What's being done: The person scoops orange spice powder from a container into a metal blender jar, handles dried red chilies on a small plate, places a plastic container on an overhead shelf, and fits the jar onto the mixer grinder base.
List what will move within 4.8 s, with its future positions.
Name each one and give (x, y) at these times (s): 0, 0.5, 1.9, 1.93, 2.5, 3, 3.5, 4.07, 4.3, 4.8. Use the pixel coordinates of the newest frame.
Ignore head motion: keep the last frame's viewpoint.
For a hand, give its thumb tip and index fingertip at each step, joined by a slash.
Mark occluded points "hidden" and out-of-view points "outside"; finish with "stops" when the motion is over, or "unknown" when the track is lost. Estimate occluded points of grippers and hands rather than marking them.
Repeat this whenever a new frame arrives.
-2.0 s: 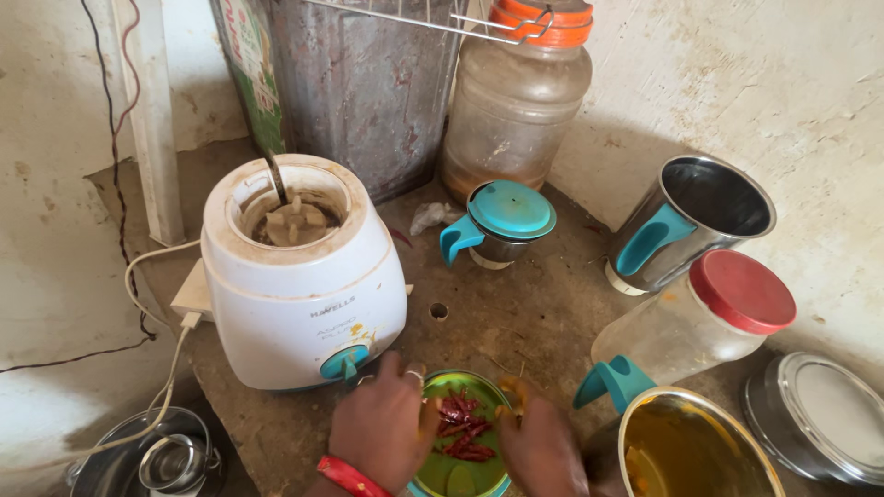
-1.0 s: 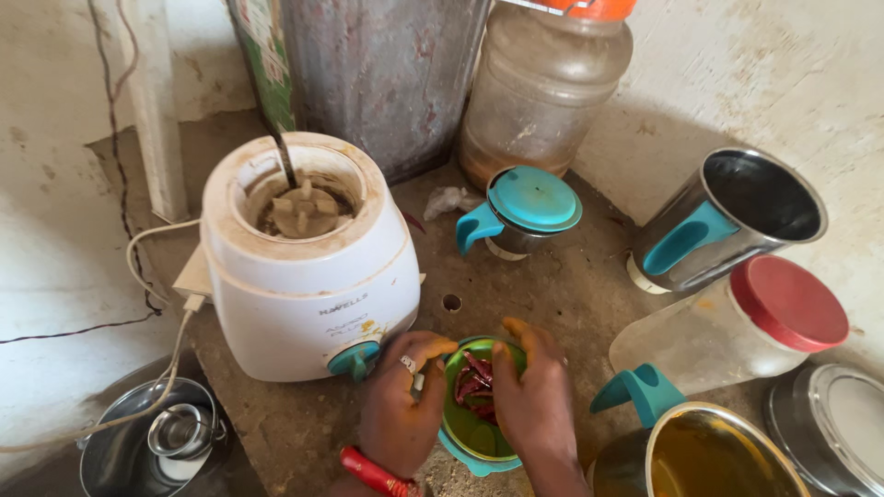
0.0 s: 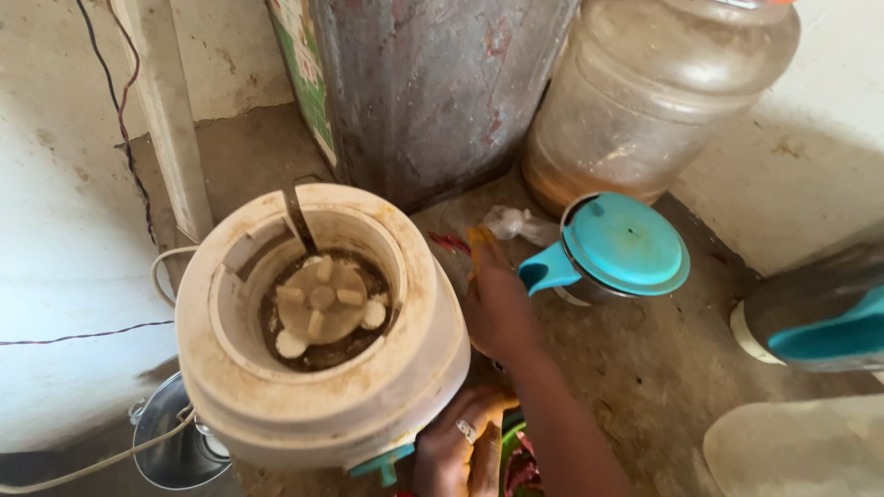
single dried red chili: (450, 243) hidden (544, 455) (546, 459) outside outside (565, 483) outside hidden hidden
left hand: (490, 415)/(510, 399) (495, 419)/(502, 418) (542, 488)/(547, 475) outside/(550, 485) outside outside outside outside outside outside
right hand: (471, 277)/(470, 225) (442, 286)/(450, 268) (546, 496)/(560, 475) outside/(561, 480) outside outside outside outside outside outside

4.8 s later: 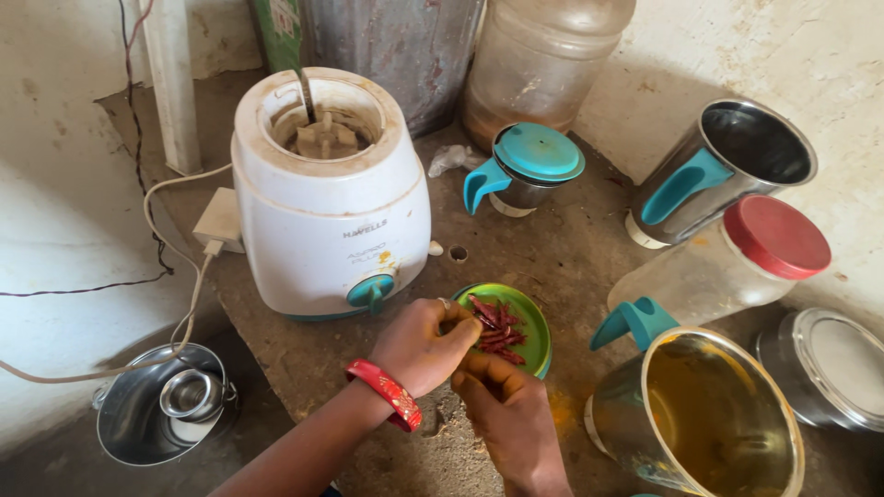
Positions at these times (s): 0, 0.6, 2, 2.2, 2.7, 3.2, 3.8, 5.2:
small green plate: (500, 333) (500, 333) (496, 332) (493, 339) (486, 355) (487, 359) (487, 358) (488, 351)
bunch of dried red chilies: (497, 330) (497, 330) (490, 322) (488, 329) (480, 344) (479, 355) (474, 360) (488, 351)
left hand: (476, 323)/(470, 333) (485, 348)/(481, 339) (470, 312)/(473, 287) (468, 306)/(469, 285) (467, 309)/(466, 296) (467, 314)/(467, 301) (465, 313)/(466, 304) (477, 303)/(467, 300)
right hand: (457, 380)/(448, 373) (495, 366)/(498, 327) (515, 334)/(521, 302) (515, 336)/(522, 305) (503, 345)/(510, 325) (520, 354)/(523, 331) (492, 347)/(514, 349) (505, 350)/(511, 331)

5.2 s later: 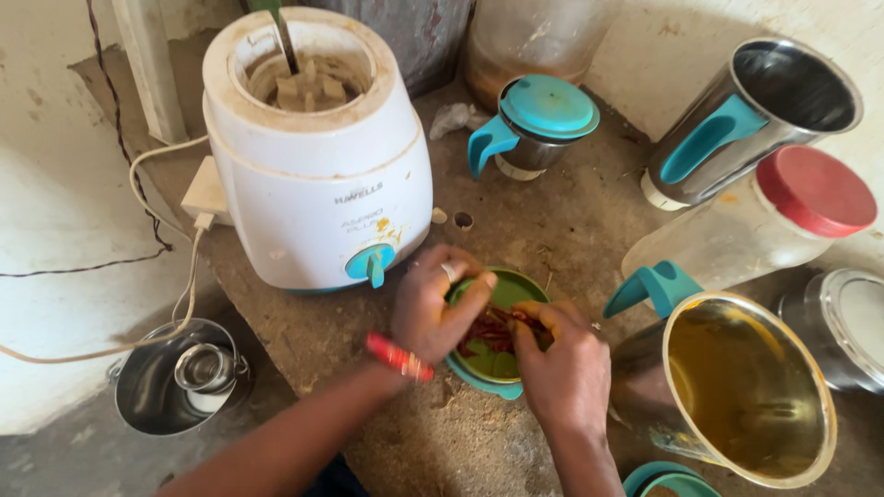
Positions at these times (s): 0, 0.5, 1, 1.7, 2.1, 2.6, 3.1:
bunch of dried red chilies: (503, 329) (512, 327) (500, 322) (491, 333) (509, 335) (512, 308) (518, 317)
left hand: (491, 278)/(480, 276) (482, 283)/(478, 277) (479, 287)/(476, 280) (472, 292)/(470, 282) (484, 339)/(495, 308) (498, 333)/(490, 324) (495, 340)/(494, 315)
right hand: (521, 327)/(527, 307) (526, 327)/(534, 308) (528, 326)/(537, 301) (512, 349)/(526, 318) (527, 333)/(538, 296) (513, 336)/(520, 327) (510, 346)/(521, 327)

